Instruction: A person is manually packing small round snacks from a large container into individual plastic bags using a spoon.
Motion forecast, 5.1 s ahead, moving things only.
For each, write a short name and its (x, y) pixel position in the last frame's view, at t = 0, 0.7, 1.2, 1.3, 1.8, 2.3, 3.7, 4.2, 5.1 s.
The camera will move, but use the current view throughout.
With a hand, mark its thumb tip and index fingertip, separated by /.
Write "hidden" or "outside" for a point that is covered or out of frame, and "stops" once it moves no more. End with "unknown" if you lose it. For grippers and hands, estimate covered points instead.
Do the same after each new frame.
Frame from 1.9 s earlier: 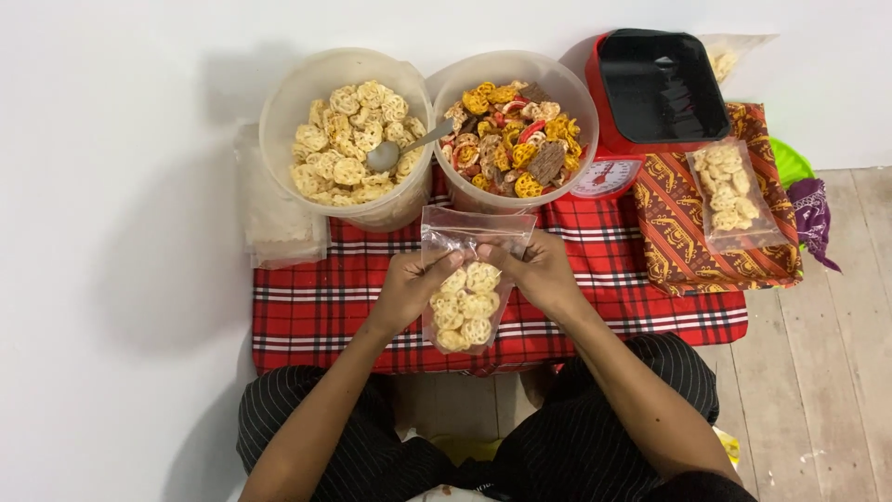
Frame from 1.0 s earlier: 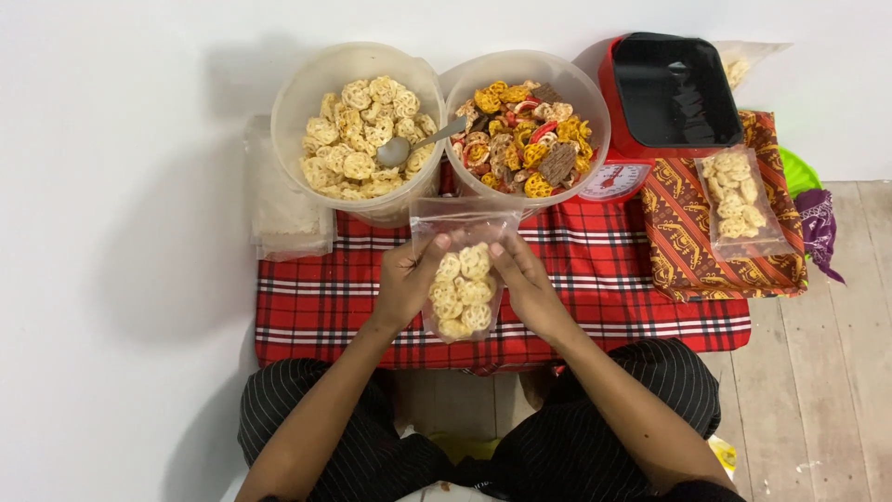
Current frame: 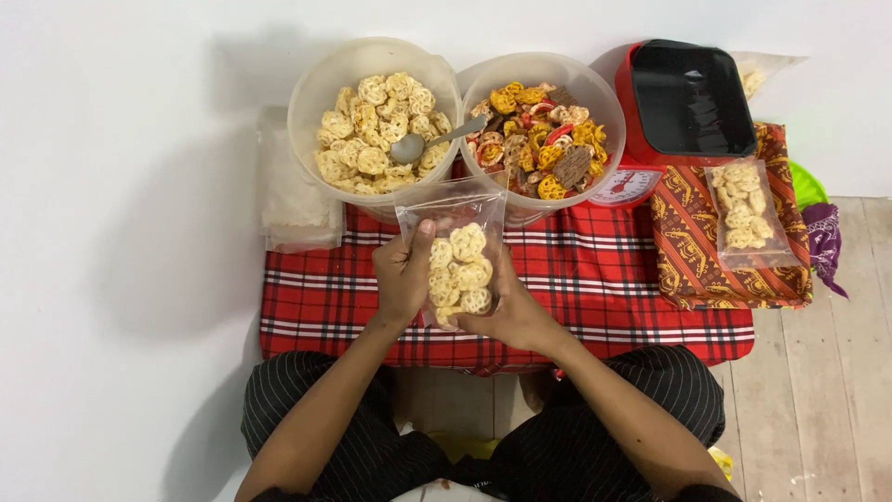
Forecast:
clear zip bag of pale round snacks: (456, 257) (439, 279) (445, 266) (446, 269) (464, 275) (452, 272) (442, 272) (447, 276) (443, 279)
metal spoon: (438, 139) (438, 139) (438, 139) (436, 131) (405, 75) (416, 80) (502, 117) (462, 175) (439, 186)
left hand: (428, 224)/(446, 251) (369, 223)/(473, 222) (396, 211)/(479, 209) (405, 214)/(481, 215) (442, 221)/(499, 233) (422, 211)/(487, 215) (387, 201)/(487, 212) (392, 210)/(495, 227) (388, 220)/(494, 230)
right hand: (463, 320)/(479, 234) (460, 344)/(457, 254) (510, 158)/(533, 119) (489, 131)/(504, 101) (447, 46)/(439, 43) (459, 50)/(448, 47) (558, 75)/(542, 77) (505, 142)/(489, 142) (503, 148)/(485, 142)

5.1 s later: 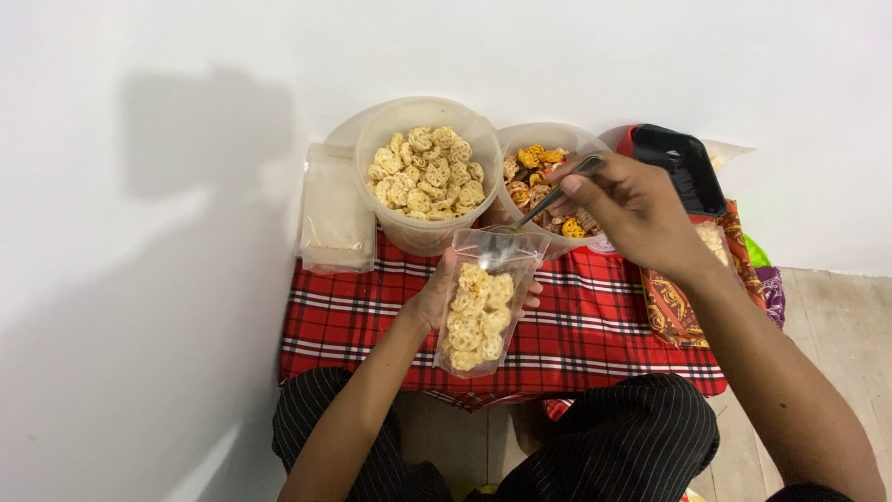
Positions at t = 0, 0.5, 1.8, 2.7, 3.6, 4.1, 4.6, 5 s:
clear zip bag of pale round snacks: (484, 303) (484, 305) (503, 319) (503, 315) (491, 315) stops
metal spoon: (538, 208) (569, 180) (481, 155) (487, 167) (591, 192) (576, 225) (578, 211) (516, 144)
left hand: (440, 247)/(526, 262) (443, 245)/(531, 265) (492, 279)/(522, 263) (480, 258)/(522, 268) (454, 253)/(535, 278) (462, 263)/(540, 276) (457, 261)/(538, 281) (465, 263)/(535, 281)
right hand: (571, 186)/(554, 182) (607, 144)/(595, 142) (513, 128)/(507, 131) (514, 138)/(507, 141) (631, 161)/(616, 160) (604, 208)/(595, 209) (613, 194)/(599, 186) (553, 120)/(543, 117)

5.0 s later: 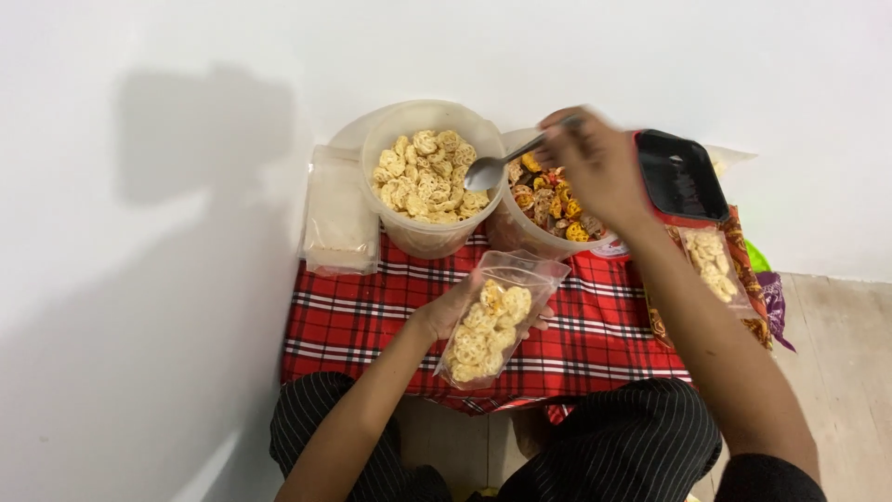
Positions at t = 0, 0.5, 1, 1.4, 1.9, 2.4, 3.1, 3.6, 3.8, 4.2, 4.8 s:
clear zip bag of pale round snacks: (495, 321) (503, 316) (496, 313) (498, 310) (489, 304) (484, 304) (488, 302) (482, 291) (492, 298) (498, 307) (511, 314)
metal spoon: (520, 152) (477, 139) (463, 146) (471, 146) (514, 148) (582, 183) (600, 159) (482, 184) stops
left hand: (468, 269)/(538, 288) (485, 265)/(521, 275) (486, 259)/(524, 271) (490, 260)/(518, 256) (468, 243)/(531, 258) (448, 246)/(525, 264) (456, 250)/(530, 264) (451, 235)/(491, 234) (453, 241)/(490, 243) (511, 280)/(508, 265) (497, 277)/(504, 269)
right hand: (556, 128)/(546, 125) (505, 125)/(498, 124) (481, 130)/(476, 126) (496, 128)/(489, 129) (558, 125)/(549, 122) (629, 148)/(613, 151) (644, 143)/(633, 137) (547, 202)/(551, 187) (496, 325)/(496, 271) (501, 322)/(496, 287) (526, 293)/(516, 285)

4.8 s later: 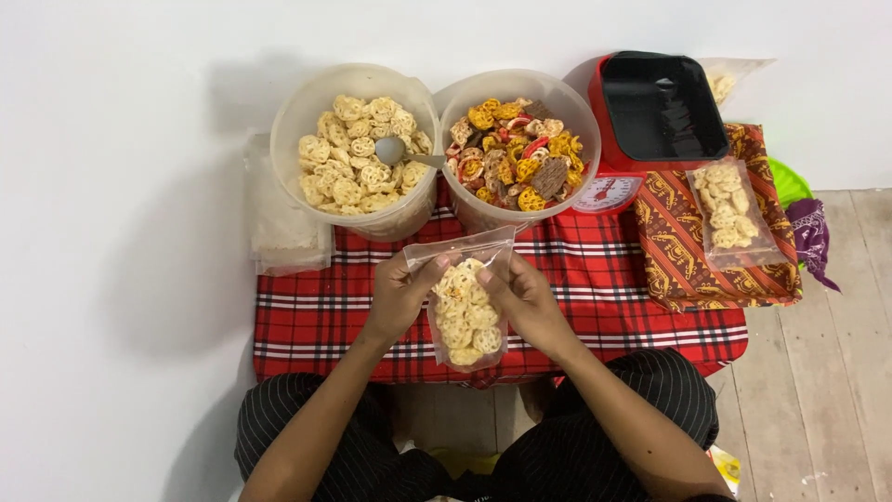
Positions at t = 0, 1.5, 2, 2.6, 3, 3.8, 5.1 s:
clear zip bag of pale round snacks: (466, 300) (461, 296) (477, 317) (456, 277) (457, 270) (458, 277) (464, 268)
left hand: (446, 259)/(456, 248) (457, 280)/(452, 252) (468, 269)/(470, 260) (450, 225)/(449, 223) (448, 222)/(448, 220) (452, 232)/(450, 229) (458, 291)/(460, 242)
right hand: (480, 275)/(472, 265) (471, 300)/(465, 269) (479, 271)/(480, 273) (457, 223)/(462, 235) (461, 226)/(462, 224) (464, 233)/(465, 230) (496, 208)/(473, 207)

